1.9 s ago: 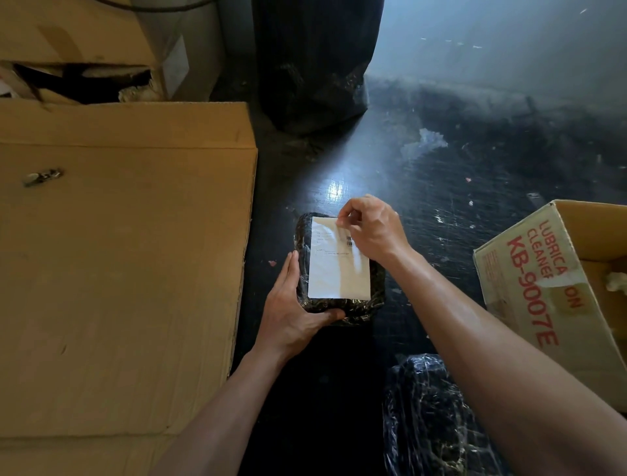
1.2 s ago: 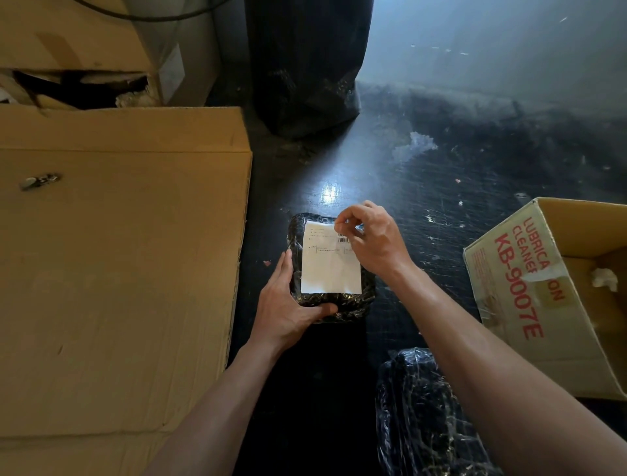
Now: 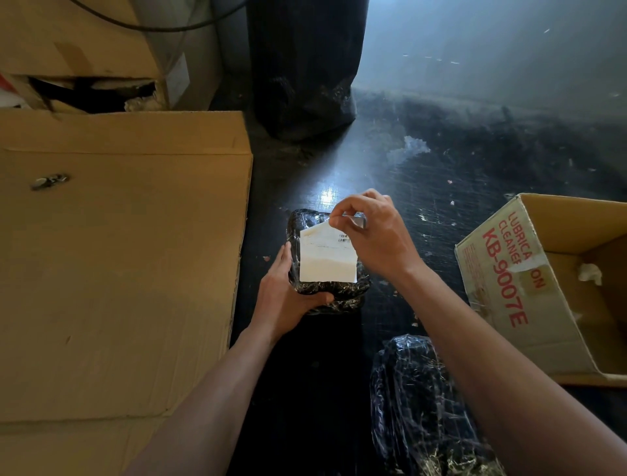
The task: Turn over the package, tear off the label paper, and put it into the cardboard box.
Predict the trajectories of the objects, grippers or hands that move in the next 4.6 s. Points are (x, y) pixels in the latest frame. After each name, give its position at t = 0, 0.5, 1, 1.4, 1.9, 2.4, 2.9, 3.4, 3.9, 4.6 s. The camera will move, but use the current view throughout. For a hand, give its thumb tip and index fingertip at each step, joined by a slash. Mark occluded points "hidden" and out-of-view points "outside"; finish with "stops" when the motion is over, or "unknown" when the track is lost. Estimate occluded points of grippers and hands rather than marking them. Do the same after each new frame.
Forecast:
white paper label: (328, 253) (329, 258) (332, 260) (332, 245) (420, 230) (586, 257) (590, 279) (571, 309) (566, 309) (565, 316)
left hand: (336, 296)/(286, 240) (337, 296)/(285, 241) (339, 298)/(287, 242) (340, 299)/(296, 249) (350, 279)/(314, 235) (541, 293)/(512, 245) (600, 308)/(564, 260) (594, 305)/(563, 261) (600, 306)/(564, 264) (608, 307)/(567, 262)
right hand: (333, 219)/(331, 222) (337, 228)/(335, 229) (344, 236)/(341, 235) (354, 216)/(350, 213) (470, 214)/(465, 207) outside outside outside outside outside

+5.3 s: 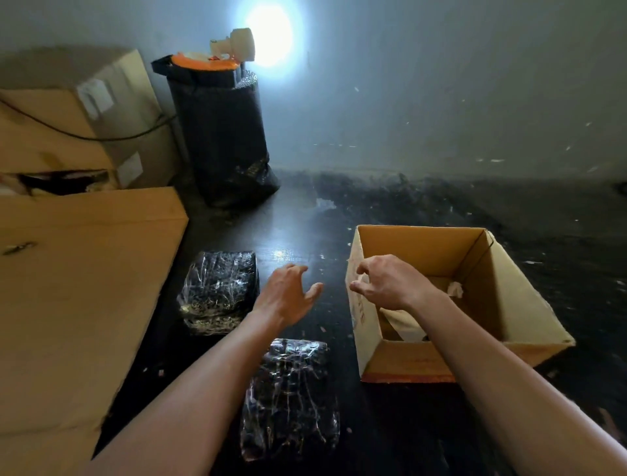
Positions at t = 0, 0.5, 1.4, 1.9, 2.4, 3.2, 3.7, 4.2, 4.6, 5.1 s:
black plastic-wrapped package: (218, 285) (218, 285) (217, 283) (193, 319) (177, 392) (178, 398) (179, 405) stops
black plastic-wrapped package: (216, 325) (216, 325) (216, 325) (216, 325) (216, 325) (216, 325) (216, 296) (224, 297) stops
white paper label: hidden hidden hidden (210, 285) (210, 285) (210, 285) (210, 285) (218, 287) stops
left hand: (323, 282)/(306, 265) (221, 281)/(207, 270) (199, 308)/(185, 270) (161, 365)/(154, 302) (134, 461)/(135, 376) (142, 379)/(139, 354) (194, 324)/(183, 286) (207, 325)/(190, 282) (212, 323)/(190, 281) (214, 323)/(191, 284)
right hand: (347, 281)/(354, 270) (251, 292)/(272, 282) (208, 320)/(249, 280) (183, 366)/(232, 307) (173, 446)/(216, 382) (184, 385)/(212, 354) (220, 311)/(232, 300) (227, 277)/(236, 273) (230, 267)/(227, 270) (227, 268)/(225, 269)

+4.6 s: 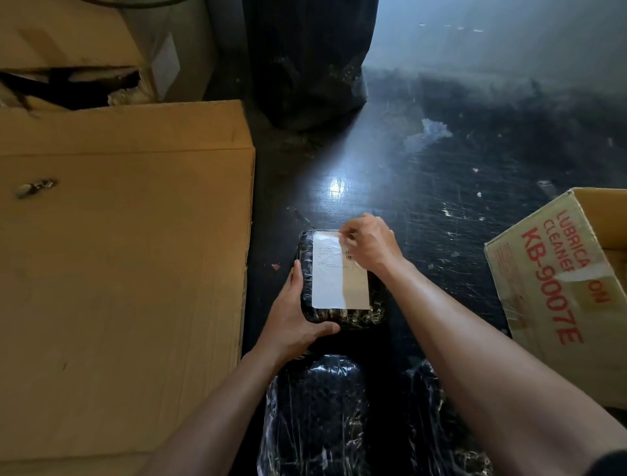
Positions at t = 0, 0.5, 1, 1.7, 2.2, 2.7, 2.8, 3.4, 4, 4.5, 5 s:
white paper label: (340, 271) (340, 274) (339, 278) (340, 284) (341, 289) (342, 293) (343, 293) (344, 297) (349, 304) (367, 307) (400, 278)
left hand: (344, 325)/(295, 257) (343, 323)/(295, 260) (341, 326)/(295, 261) (343, 325)/(295, 260) (344, 326)/(296, 260) (344, 326)/(296, 260) (343, 326)/(296, 260) (344, 326)/(296, 260) (345, 327)/(296, 260) (342, 329)/(296, 260) (343, 311)/(304, 257)
right hand: (344, 235)/(340, 239) (340, 238)/(339, 240) (343, 246)/(340, 247) (343, 253)/(341, 254) (347, 262)/(347, 261) (351, 268)/(350, 266) (353, 268)/(352, 266) (356, 273)/(354, 270) (365, 278)/(361, 276) (391, 267)/(389, 266) (433, 256)/(428, 251)

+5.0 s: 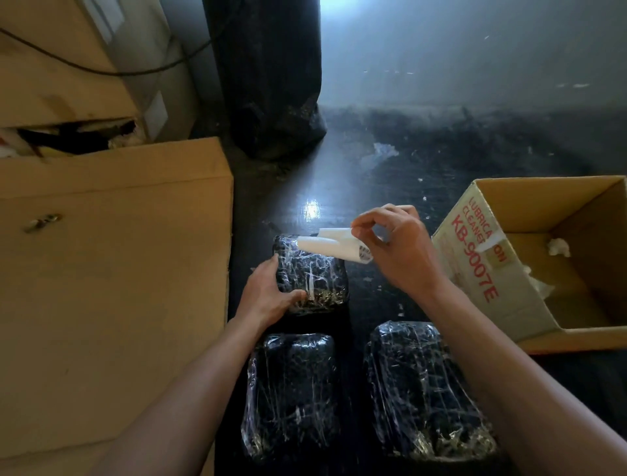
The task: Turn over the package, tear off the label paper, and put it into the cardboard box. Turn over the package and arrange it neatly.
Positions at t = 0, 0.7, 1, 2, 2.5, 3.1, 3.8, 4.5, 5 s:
white paper label: (335, 245) (545, 226) (575, 250) (550, 231) (571, 229) (560, 285) stops
left hand: (308, 293)/(275, 253) (482, 250)/(455, 220) (548, 248)/(520, 234) (540, 259)/(512, 221) (540, 258)/(505, 223) (542, 261)/(500, 223) (454, 259)/(419, 242) (298, 283)/(276, 270) (300, 309)/(270, 255)
right hand: (358, 228)/(354, 225) (607, 219)/(605, 204) outside (598, 229)/(605, 225) (598, 229)/(608, 225) (612, 230)/(610, 228) (485, 239)/(484, 228) (329, 287)/(343, 276) (324, 310)/(344, 252)

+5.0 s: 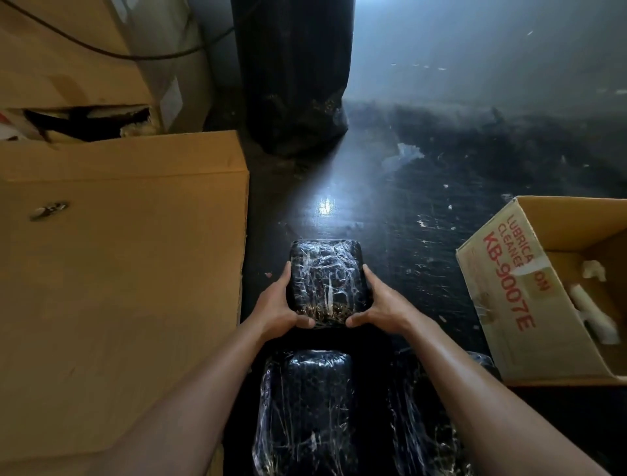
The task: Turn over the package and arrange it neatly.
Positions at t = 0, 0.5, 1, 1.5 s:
black plastic-wrapped package: (328, 282) (332, 279) (311, 371) (308, 417)
left hand: (317, 324)/(287, 262) (314, 337)/(289, 256) (287, 465)/(261, 341) outside/(256, 386)
right hand: (344, 328)/(365, 264) (352, 338)/(376, 261) (336, 464)/(371, 351) outside/(371, 399)

